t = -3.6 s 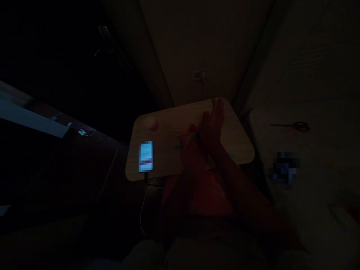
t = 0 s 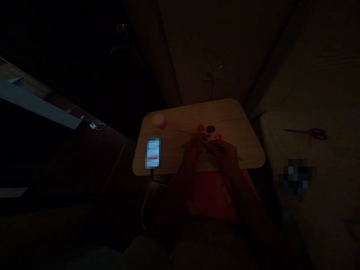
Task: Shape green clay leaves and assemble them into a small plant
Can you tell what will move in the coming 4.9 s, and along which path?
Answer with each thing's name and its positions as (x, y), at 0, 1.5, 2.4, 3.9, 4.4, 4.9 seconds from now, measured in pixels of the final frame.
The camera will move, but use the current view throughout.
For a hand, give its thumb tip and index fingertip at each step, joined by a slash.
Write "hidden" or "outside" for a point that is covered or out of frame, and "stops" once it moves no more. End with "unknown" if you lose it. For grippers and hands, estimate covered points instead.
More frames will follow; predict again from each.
green clay strip: (206, 143) (204, 147) (203, 153) hidden hidden hidden
left hand: (202, 136)/(208, 139) (208, 147)/(204, 144) (205, 150)/(200, 151) (203, 144)/(211, 128) (205, 146)/(223, 129) (221, 147)/(229, 139)
right hand: (207, 145)/(206, 146) (208, 149)/(206, 147) (202, 154)/(201, 154) unknown

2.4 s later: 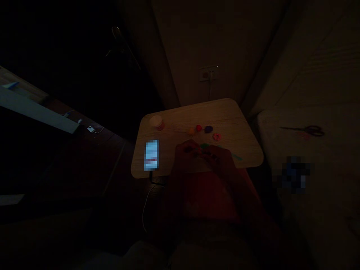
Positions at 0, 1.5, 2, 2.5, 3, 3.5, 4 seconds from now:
green clay strip: (201, 153) hidden hidden hidden (214, 143) (206, 149) (206, 150)
left hand: (203, 150)/(199, 152) (200, 145)/(209, 128) (202, 146)/(221, 129) (219, 147)/(227, 139) (206, 140)/(213, 138) (203, 144)/(205, 144) (209, 148)/(206, 149)

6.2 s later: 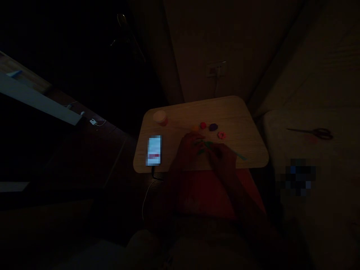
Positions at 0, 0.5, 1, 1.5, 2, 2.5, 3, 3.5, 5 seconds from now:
green clay strip: (204, 144) (206, 148) (207, 149) (207, 151) (209, 152) (208, 149) (208, 149) (208, 150) hidden
teal plastic sculpting tool: (237, 154) hidden hidden hidden hidden hidden hidden hidden (228, 156)
left hand: (203, 143)/(204, 139) (206, 147)/(203, 146) (209, 153)/(207, 149) (208, 155)/(206, 149) (207, 154)/(203, 152) (206, 152)/(202, 147) (207, 150)/(202, 151) (209, 152)/(203, 149) (217, 156)/(218, 157)
right hand: (208, 150)/(208, 149) (210, 151)/(208, 151) (210, 153)/(209, 150) (211, 154)/(208, 151) (210, 154)/(207, 152) (211, 152)/(210, 149) (210, 151)/(209, 150) (212, 152)/(212, 150) (229, 159)/(228, 160)

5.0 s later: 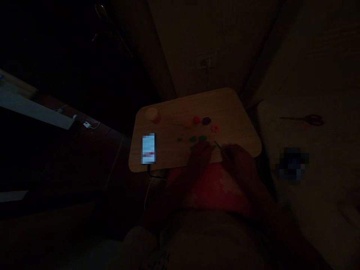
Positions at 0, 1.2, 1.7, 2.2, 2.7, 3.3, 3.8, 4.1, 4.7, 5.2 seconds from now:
teal plastic sculpting tool: (222, 149) (220, 152) (223, 148) (222, 149) (216, 147) (214, 149) (214, 150) (215, 148) (217, 151) (218, 155)
left hand: (212, 150)/(214, 151) (212, 150)/(215, 149) (213, 149)/(214, 149) (210, 153)/(211, 150) (207, 151)/(208, 149) (203, 153)/(205, 153) (204, 153)/(206, 155) (208, 153)/(205, 148) (207, 154)/(208, 151) (211, 170)/(216, 157)
right hand: (224, 152)/(223, 153) (220, 155)/(217, 157) (224, 152)/(224, 154) (231, 151)/(227, 149) (219, 143)/(218, 146) (222, 145)/(220, 146) (220, 146)/(217, 147) (224, 142)/(222, 143) (225, 152)/(219, 151) (223, 158)/(220, 160)

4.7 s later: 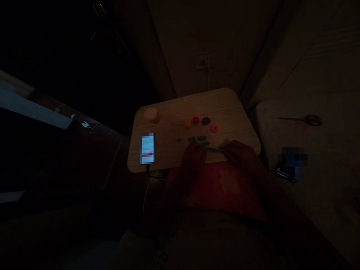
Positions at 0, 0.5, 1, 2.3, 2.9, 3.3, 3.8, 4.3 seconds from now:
green clay strip: hidden (211, 154) (211, 155) (208, 154) (209, 155) (207, 156) (206, 155) (202, 157)
teal plastic sculpting tool: (216, 151) (217, 155) (216, 156) (216, 153) (217, 149) (217, 145) (218, 152) (212, 157)
left hand: (207, 154)/(208, 151) (210, 170)/(215, 157) (207, 171)/(213, 157) (204, 170)/(211, 159) (205, 168)/(211, 158) (200, 162)/(205, 152) (200, 153)/(202, 153) (198, 156)/(199, 154)
right hand: (224, 152)/(219, 151) (222, 158)/(219, 159) (221, 160)/(219, 163) (220, 154)/(220, 157) (219, 151)/(218, 154) (224, 149)/(222, 151) (215, 158)/(214, 152) (209, 161)/(207, 161)

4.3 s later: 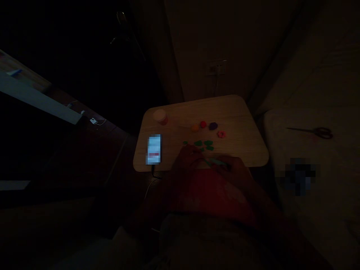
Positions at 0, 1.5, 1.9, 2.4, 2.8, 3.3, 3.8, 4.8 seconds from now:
green clay strip: (207, 161) (207, 139) (206, 140) (206, 140) (206, 141) (207, 141) (206, 142) (206, 143)
teal plastic sculpting tool: (217, 162) (220, 140) (217, 143) (218, 143) (217, 144) (218, 142) (221, 142) hidden
left hand: (203, 159)/(204, 158) (204, 142)/(203, 140) (204, 140)/(203, 138) (205, 140)/(204, 138) (204, 140)/(203, 139) (207, 142)/(205, 139) (208, 142)/(204, 140) (202, 140)/(200, 137)
right hand: (214, 166)/(212, 166) (209, 144)/(210, 141) (208, 146)/(208, 145) (208, 146)/(207, 142) (208, 146)/(207, 143) (208, 144)/(208, 143) (209, 143)/(209, 145) (214, 140)/(212, 141)

